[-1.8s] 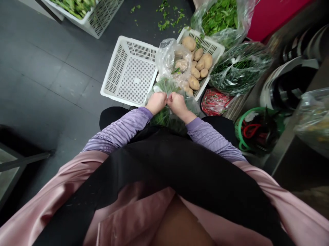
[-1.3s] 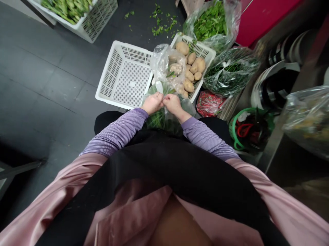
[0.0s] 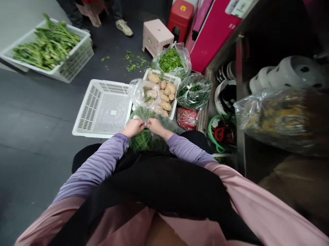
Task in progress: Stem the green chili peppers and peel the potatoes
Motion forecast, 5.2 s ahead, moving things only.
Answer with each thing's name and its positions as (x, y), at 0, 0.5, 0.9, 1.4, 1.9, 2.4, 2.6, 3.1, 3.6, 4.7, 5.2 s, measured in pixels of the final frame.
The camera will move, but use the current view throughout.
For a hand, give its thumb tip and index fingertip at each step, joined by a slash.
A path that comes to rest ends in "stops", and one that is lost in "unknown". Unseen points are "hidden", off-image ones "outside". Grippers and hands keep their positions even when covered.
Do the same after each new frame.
left hand: (141, 125)/(142, 128) (143, 123)/(143, 124) (142, 124)/(144, 123) (140, 121)/(142, 121) (142, 123)/(143, 123) (138, 127)/(141, 127) (138, 126)/(140, 124) (140, 125)/(142, 125) (136, 126)/(137, 123) (145, 121)/(148, 114) (139, 115)/(141, 116)

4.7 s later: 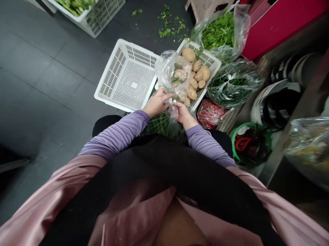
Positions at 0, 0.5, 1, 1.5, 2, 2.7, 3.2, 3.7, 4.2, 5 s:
left hand: (168, 105)/(173, 98) (163, 96)/(164, 98) (162, 102)/(165, 103) (158, 99)/(160, 101) (163, 103)/(165, 104) (161, 106)/(162, 106) (163, 104)/(163, 107) (161, 106)/(162, 106) (161, 107)/(161, 107) (161, 108)/(159, 110)
right hand: (169, 102)/(171, 105) (168, 102)/(170, 104) (166, 105)/(169, 108) (166, 107)/(168, 109) (166, 106)/(168, 108) (165, 106)/(167, 107) (166, 106)/(165, 108) (165, 106)/(165, 107) (166, 106)/(164, 109) (165, 107)/(165, 110)

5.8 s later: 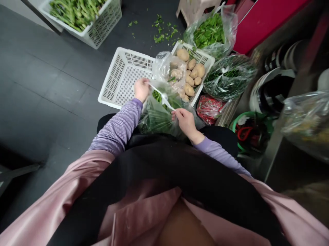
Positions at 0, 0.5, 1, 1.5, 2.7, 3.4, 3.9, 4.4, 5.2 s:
clear plastic bag of green chilies: (161, 112) (173, 123) (168, 115) (169, 112) hidden (164, 125) stops
bunch of long green chilies: hidden hidden hidden hidden (157, 91) (154, 97) (149, 94) (150, 95) (152, 97)
left hand: (152, 81)/(152, 83) (169, 77)/(168, 80) unknown
right hand: (175, 113)/(171, 116) (162, 141)/(159, 143) (178, 128)/(176, 117) (178, 138)/(175, 137) unknown

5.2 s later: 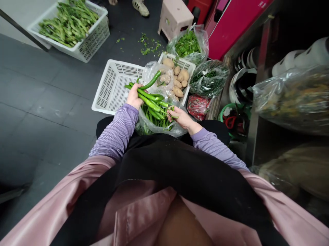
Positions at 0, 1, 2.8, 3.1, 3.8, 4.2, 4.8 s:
bunch of long green chilies: (147, 96) (147, 93) (122, 91) (118, 95) (128, 90) stops
left hand: (143, 84)/(139, 87) (145, 82)/(140, 86) (118, 68)/(121, 71) (115, 76)/(116, 75) (143, 96)/(140, 93) (159, 111)/(150, 105) (158, 119)/(156, 115)
right hand: (167, 110)/(168, 112) (161, 115)/(164, 119) (159, 124)/(161, 126) (162, 131)/(163, 132) (165, 131)/(165, 131) (173, 133)/(172, 133) (175, 119)/(175, 118)

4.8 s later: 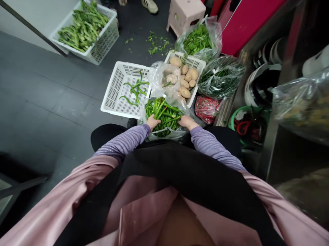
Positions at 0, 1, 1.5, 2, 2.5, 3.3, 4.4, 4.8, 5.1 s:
clear plastic bag of green chilies: (165, 117) (161, 121) (159, 125) stops
bunch of green chilies with reddish tips: (158, 112) (158, 118) (150, 106) (149, 105) (150, 101) (159, 103) (160, 108) (158, 105) (157, 106)
left hand: (162, 122)/(160, 117) (159, 131)/(158, 126) (157, 117)/(154, 113) (156, 104)/(153, 103) (157, 101)/(157, 103) (161, 105)/(162, 103) (167, 113)/(164, 105) (165, 111)/(160, 107) (166, 113)/(162, 104)

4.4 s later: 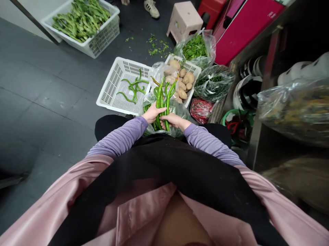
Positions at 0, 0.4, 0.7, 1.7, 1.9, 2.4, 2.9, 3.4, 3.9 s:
bunch of green chilies with reddish tips: (162, 104) (161, 101) (161, 102) (160, 101) (153, 100) (150, 96) (151, 93) (144, 93) (145, 98)
left hand: (169, 109)/(166, 102) (168, 107)/(162, 104) (169, 108)/(165, 101) (168, 109)/(164, 107) (160, 101)/(158, 100) (155, 91)/(155, 91) (153, 88)/(158, 87) (148, 84)/(149, 86) (149, 89)/(147, 90)
right hand: (157, 119)/(161, 119) (158, 119)/(162, 116) (160, 104)/(159, 98) (159, 100)/(160, 103) (168, 91)/(167, 94) (159, 110)/(164, 112) (152, 108)/(157, 111) (158, 106)/(162, 113) (160, 103)/(163, 109)

